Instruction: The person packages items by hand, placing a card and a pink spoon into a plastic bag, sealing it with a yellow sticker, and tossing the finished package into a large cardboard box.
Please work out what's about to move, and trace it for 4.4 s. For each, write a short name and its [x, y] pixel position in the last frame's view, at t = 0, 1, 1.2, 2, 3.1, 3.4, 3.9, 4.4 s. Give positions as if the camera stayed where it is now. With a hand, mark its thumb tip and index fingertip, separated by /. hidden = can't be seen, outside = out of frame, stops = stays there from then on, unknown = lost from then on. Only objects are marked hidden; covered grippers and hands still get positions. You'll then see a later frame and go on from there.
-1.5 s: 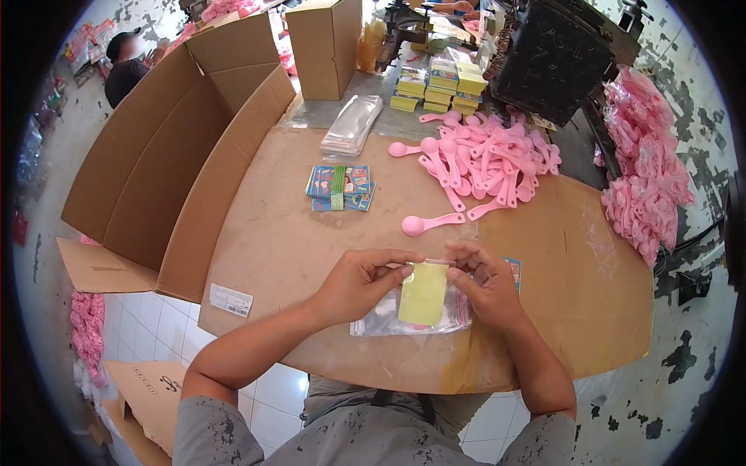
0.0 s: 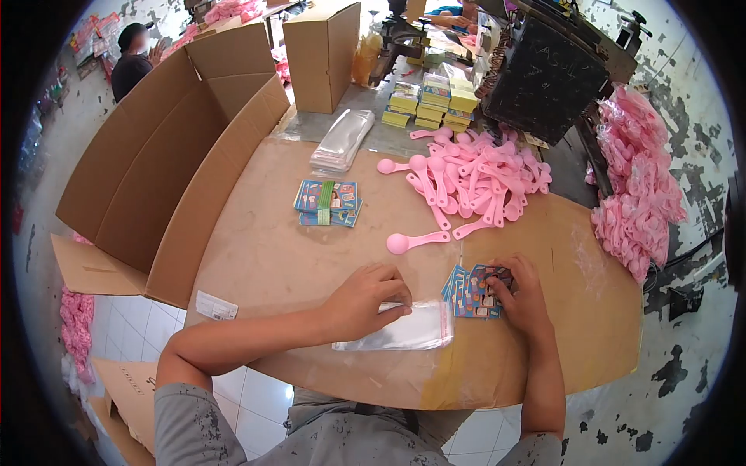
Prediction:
clear plastic bag: [394, 323] [373, 296] [390, 294] [387, 314] [380, 317] [378, 315] [376, 330] [383, 330]
blue picture card with yellow back: [485, 292] [437, 263] [450, 258] [422, 293] [388, 312] [384, 307] [365, 338] [368, 341]
pink plastic spoon: [416, 240] [416, 240] [416, 240] [416, 240] [439, 280] [449, 275] [408, 306] [416, 308]
left hand: [405, 315]/[404, 302] [397, 285]/[399, 254] [399, 288]/[401, 257] [402, 304]/[411, 266] [398, 296]/[409, 286] [397, 290]/[406, 279] [401, 300]/[413, 298] [402, 300]/[413, 296]
right hand: [491, 284]/[497, 265] [459, 258]/[464, 238] [470, 255]/[473, 239] [438, 278]/[447, 263] [474, 267]/[466, 263] [479, 263]/[471, 259] [421, 291]/[400, 251] [440, 274]/[414, 249]

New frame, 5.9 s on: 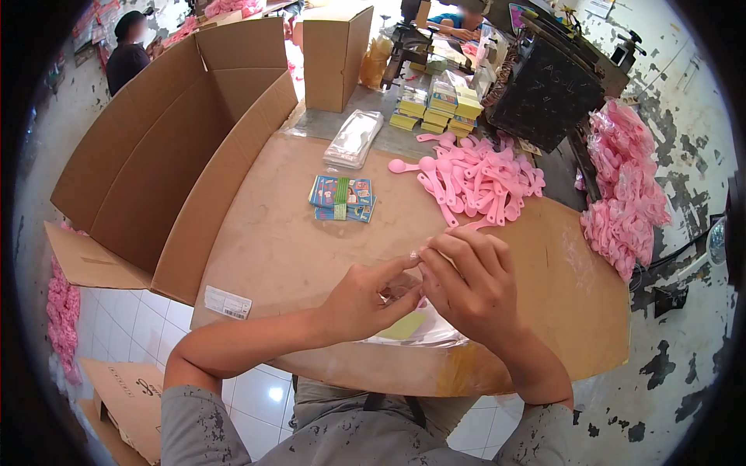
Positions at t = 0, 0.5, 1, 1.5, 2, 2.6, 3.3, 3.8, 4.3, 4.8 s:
clear plastic bag: [406, 312] [403, 317] [409, 297] [418, 295] [423, 298] [424, 302] [424, 253] hidden hidden hidden
blue picture card with yellow back: [403, 325] [398, 325] [408, 305] [415, 303] [422, 304] [423, 309] [426, 263] hidden hidden hidden
pink plastic spoon: hidden [412, 305] [416, 282] [424, 278] [430, 279] [431, 280] [421, 226] hidden hidden hidden
stack of clear plastic bags: [416, 330] [416, 330] [416, 330] [416, 330] [416, 330] [416, 330] [416, 330] [416, 330] [409, 273] [390, 275]
blue picture card with yellow back: [490, 286] [490, 286] [490, 286] [490, 286] [490, 286] [490, 286] [490, 286] [490, 285] [498, 281] [496, 268]
left hand: [419, 295]/[425, 255] [417, 287]/[430, 256] [414, 265]/[424, 256] [412, 267]/[423, 256] [412, 273]/[421, 261] [412, 274]/[418, 267] [394, 249]/[399, 241] [419, 312]/[427, 267] [396, 299]/[413, 247] [395, 256]/[392, 245]
right hand: [433, 270]/[435, 252] [567, 277]/[565, 282] [590, 273]/[594, 257] [439, 276]/[437, 266] [448, 278]/[446, 270] [449, 280]/[444, 272] [469, 270]/[469, 247] [495, 292]/[494, 268] [496, 280]/[498, 264] [501, 266]/[503, 257]

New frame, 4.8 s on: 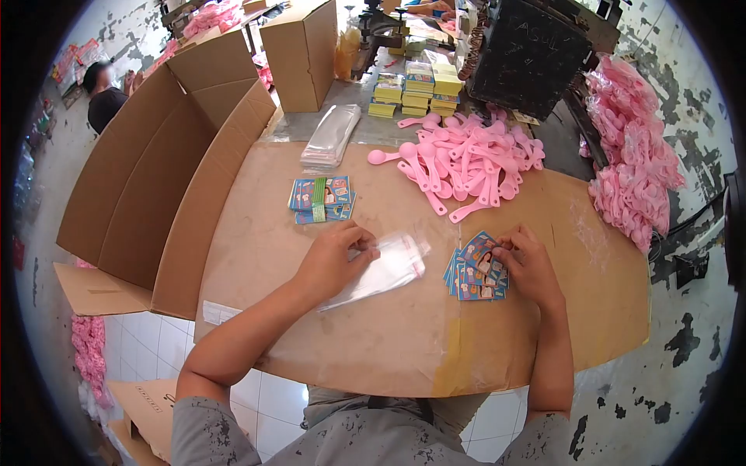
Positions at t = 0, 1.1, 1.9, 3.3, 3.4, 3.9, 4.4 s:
clear plastic bag: [375, 270] [367, 295] [381, 314] [385, 306] [382, 310] [390, 325] [378, 320]
blue picture card with yellow back: [484, 257] [452, 250] [415, 287] [360, 317] [354, 322] [328, 359] [308, 353]
pink plastic spoon: [471, 209] [471, 209] [471, 209] [408, 283] [401, 295] [405, 327] [375, 351]
left hand: [376, 254]/[372, 242] [394, 272]/[397, 275] [402, 295]/[405, 291] [396, 278]/[407, 271] [395, 278]/[409, 270] [392, 304]/[413, 273] [385, 289]/[404, 264]
right hand: [496, 252]/[498, 242] [472, 256]/[474, 233] [443, 272]/[444, 256] [445, 253]/[426, 232] [440, 265]/[414, 251] [419, 308]/[410, 300] [414, 269]/[412, 249]

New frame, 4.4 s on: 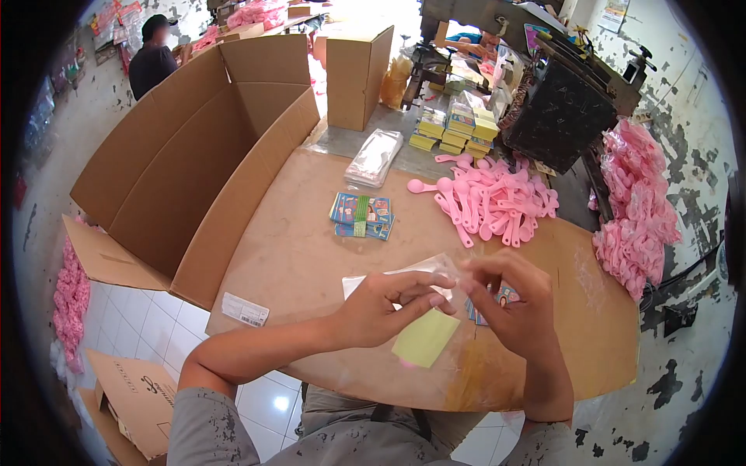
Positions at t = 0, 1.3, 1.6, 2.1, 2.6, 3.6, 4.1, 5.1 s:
clear plastic bag: [429, 327] [428, 332] [431, 317] [439, 315] [433, 311] [445, 317] [441, 316] [225, 127]
blue picture card with yellow back: [425, 338] [423, 344] [428, 329] [435, 328] [431, 319] [444, 317] [441, 315] [225, 127]
pink plastic spoon: [410, 359] hidden [418, 353] [425, 351] [422, 340] [437, 341] [435, 341] [224, 126]
left hand: [436, 302]/[453, 282] [434, 314]/[448, 288] [429, 296]/[445, 271] [437, 295]/[448, 274] [432, 290]/[439, 277] [430, 293]/[444, 286] [429, 292]/[440, 284] [335, 175]/[336, 161]
right hand: [468, 287]/[471, 269] [511, 275]/[516, 267] [612, 300]/[614, 287] [540, 302]/[543, 288] [450, 307]/[448, 291] [472, 300]/[463, 293] [464, 302]/[461, 276] [458, 302]/[457, 288]

